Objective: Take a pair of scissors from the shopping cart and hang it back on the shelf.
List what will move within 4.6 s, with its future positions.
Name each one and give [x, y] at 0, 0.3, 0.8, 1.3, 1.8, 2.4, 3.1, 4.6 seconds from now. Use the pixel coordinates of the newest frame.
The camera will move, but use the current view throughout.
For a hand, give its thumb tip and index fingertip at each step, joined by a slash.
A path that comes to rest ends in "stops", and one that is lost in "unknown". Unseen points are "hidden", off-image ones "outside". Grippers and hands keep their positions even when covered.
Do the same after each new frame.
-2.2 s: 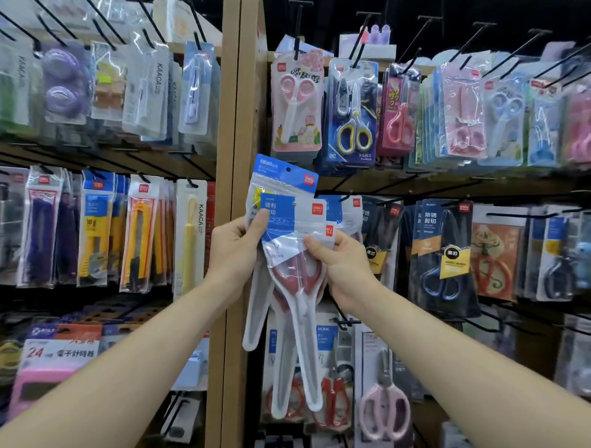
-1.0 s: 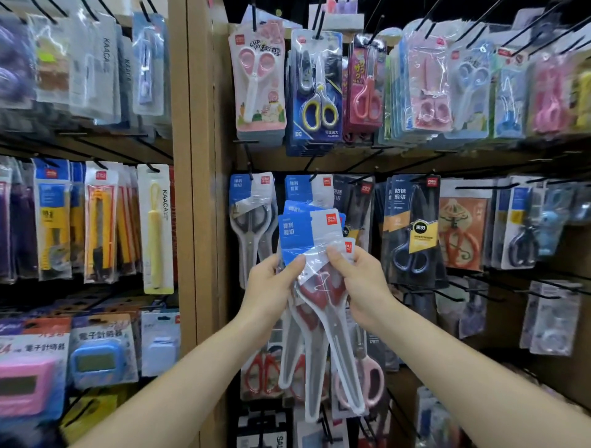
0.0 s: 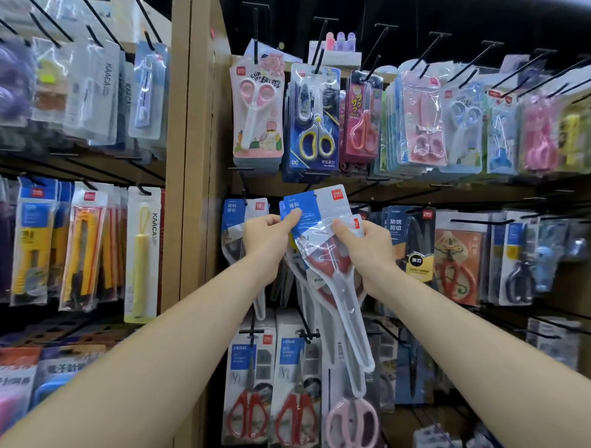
gray scissors pack with yellow sticker: [301, 266] [303, 271] [303, 270] [302, 270] [301, 271] [295, 285] stops
red-handled scissors pack: [331, 263] [335, 275] [335, 291] [336, 294] [339, 293] [334, 274] [320, 264] [304, 271]
red-handled scissors pack: [338, 296] [337, 305] [338, 314] [339, 318] [343, 314] [348, 302] [390, 292] [336, 265]
left hand: [300, 208]/[293, 231] [303, 225]/[299, 222] [288, 206]/[289, 214] [287, 208]/[286, 217] [288, 207]/[288, 216] [320, 223]/[313, 212] [300, 198]/[301, 195] [289, 268]/[302, 243]
right hand: [337, 222]/[341, 233] [337, 236]/[334, 238] [338, 250]/[331, 249] [341, 254]/[334, 251] [344, 252]/[337, 248] [342, 243]/[341, 242] [396, 223]/[394, 242] [339, 220]/[327, 215]

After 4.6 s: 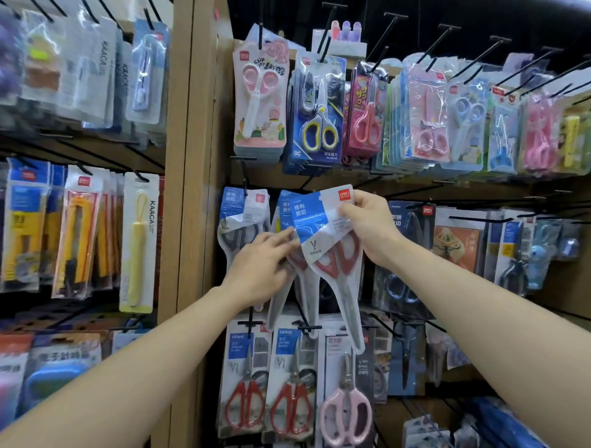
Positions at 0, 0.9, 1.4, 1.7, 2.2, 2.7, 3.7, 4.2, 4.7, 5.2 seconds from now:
red-handled scissors pack: [335, 259] [309, 258] stops
left hand: [289, 260]/[302, 236] [292, 220]/[289, 188] [280, 248]/[282, 217] [307, 288]/[312, 276] outside outside outside outside outside outside
right hand: [341, 214]/[328, 208] [320, 225]/[327, 204] [302, 260]/[303, 222] [337, 306]/[333, 279] outside outside outside outside outside outside

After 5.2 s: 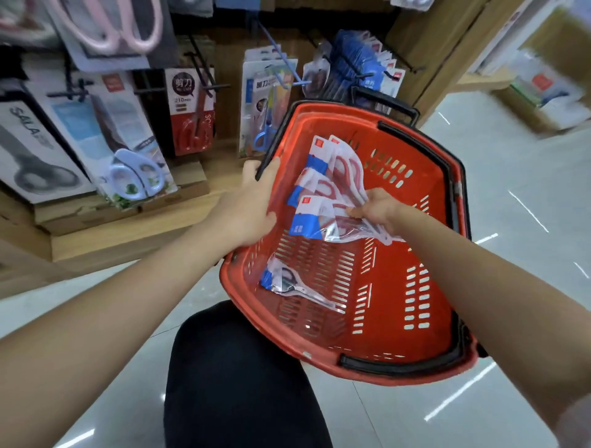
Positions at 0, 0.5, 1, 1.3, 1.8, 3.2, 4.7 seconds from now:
red-handled scissors pack: [338, 224] [333, 196] [199, 119] outside hidden hidden hidden
red-handled scissors pack: [331, 195] [355, 154] [235, 16] outside outside hidden hidden
red-handled scissors pack: [344, 173] [391, 167] [303, 72] outside hidden hidden hidden
red-handled scissors pack: [352, 170] [395, 173] [316, 87] [236, 4] outside hidden hidden
red shopping basket: [353, 240] [381, 254] stops
left hand: [272, 208]/[275, 152] [313, 188]/[291, 152] [214, 110]/[204, 82] outside unknown
right hand: [345, 212]/[350, 207] [344, 202]/[343, 192] [253, 150]/[255, 125] [167, 89]/[165, 64] outside unknown

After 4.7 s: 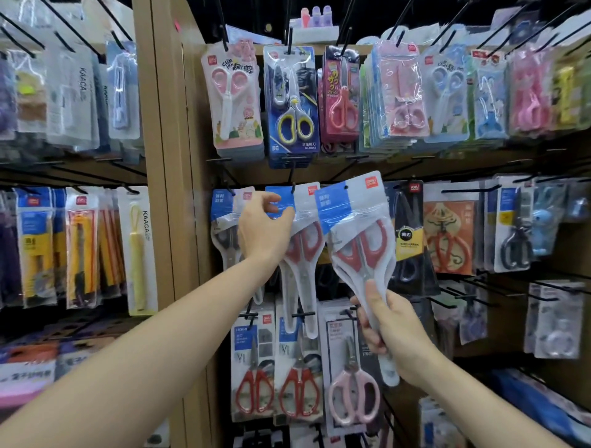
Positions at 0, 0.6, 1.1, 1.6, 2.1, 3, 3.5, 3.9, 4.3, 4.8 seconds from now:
red-handled scissors pack: [301, 247] [292, 263] hidden hidden hidden hidden hidden hidden hidden hidden
red-handled scissors pack: [362, 252] [322, 246] [316, 242] [314, 243] [296, 258] [296, 258] hidden hidden hidden hidden
red-handled scissors pack: [368, 259] [363, 253] [356, 252] [359, 254] [336, 244] [315, 245] [303, 250] stops
left hand: [288, 207]/[277, 199] [287, 189]/[287, 183] [279, 182]/[280, 178] [281, 186]/[277, 183] [285, 189]/[291, 178] [287, 212]/[287, 204] [285, 220]/[287, 201] [312, 283]/[312, 246] [333, 277]/[323, 256] outside
right hand: [366, 280]/[353, 303] [338, 270]/[335, 280] [331, 268]/[328, 275] [346, 268]/[338, 282] [339, 258]/[338, 285] [316, 274]/[334, 217] [294, 261]/[297, 214] [343, 316]/[331, 276] [399, 382]/[389, 346] outside

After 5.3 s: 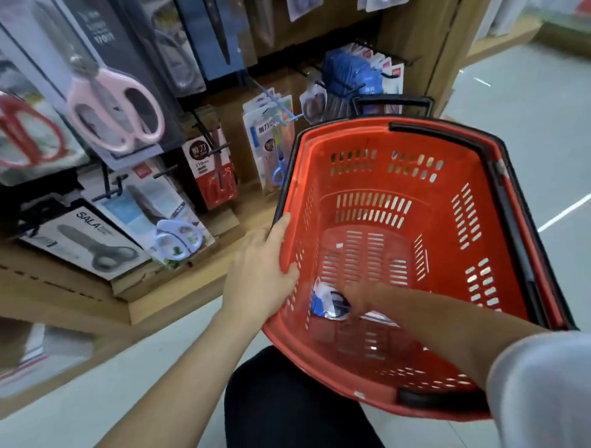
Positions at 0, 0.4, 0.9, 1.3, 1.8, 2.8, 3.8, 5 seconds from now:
gray-handled scissors pack: [344, 305] [344, 302] [362, 212] [223, 178] hidden hidden hidden hidden
red shopping basket: [406, 263] [400, 266] [389, 274] [381, 285] stops
left hand: [295, 258]/[284, 206] [296, 257]/[284, 206] [300, 252]/[286, 204] [219, 176]/[211, 147] outside unknown
right hand: [346, 320]/[345, 304] [344, 312]/[349, 300] [363, 226]/[359, 222] [279, 185]/[271, 186] outside unknown

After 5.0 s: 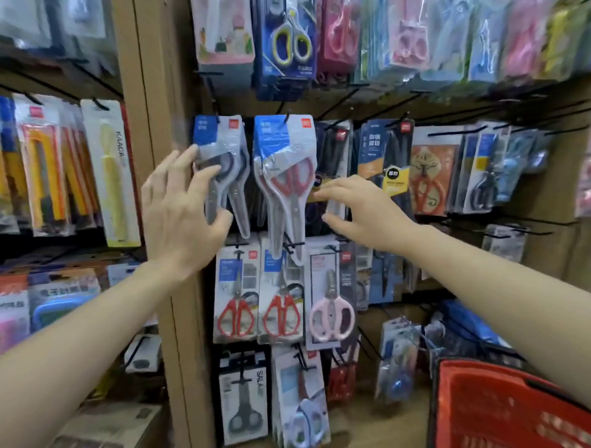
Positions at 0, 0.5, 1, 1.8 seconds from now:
red shopping basket: [513, 411] [513, 411] outside outside
left hand: [218, 206]/[213, 169] [416, 411]/[396, 396] outside outside/[478, 443]
right hand: [325, 217]/[317, 197] [442, 383]/[437, 374] outside outside

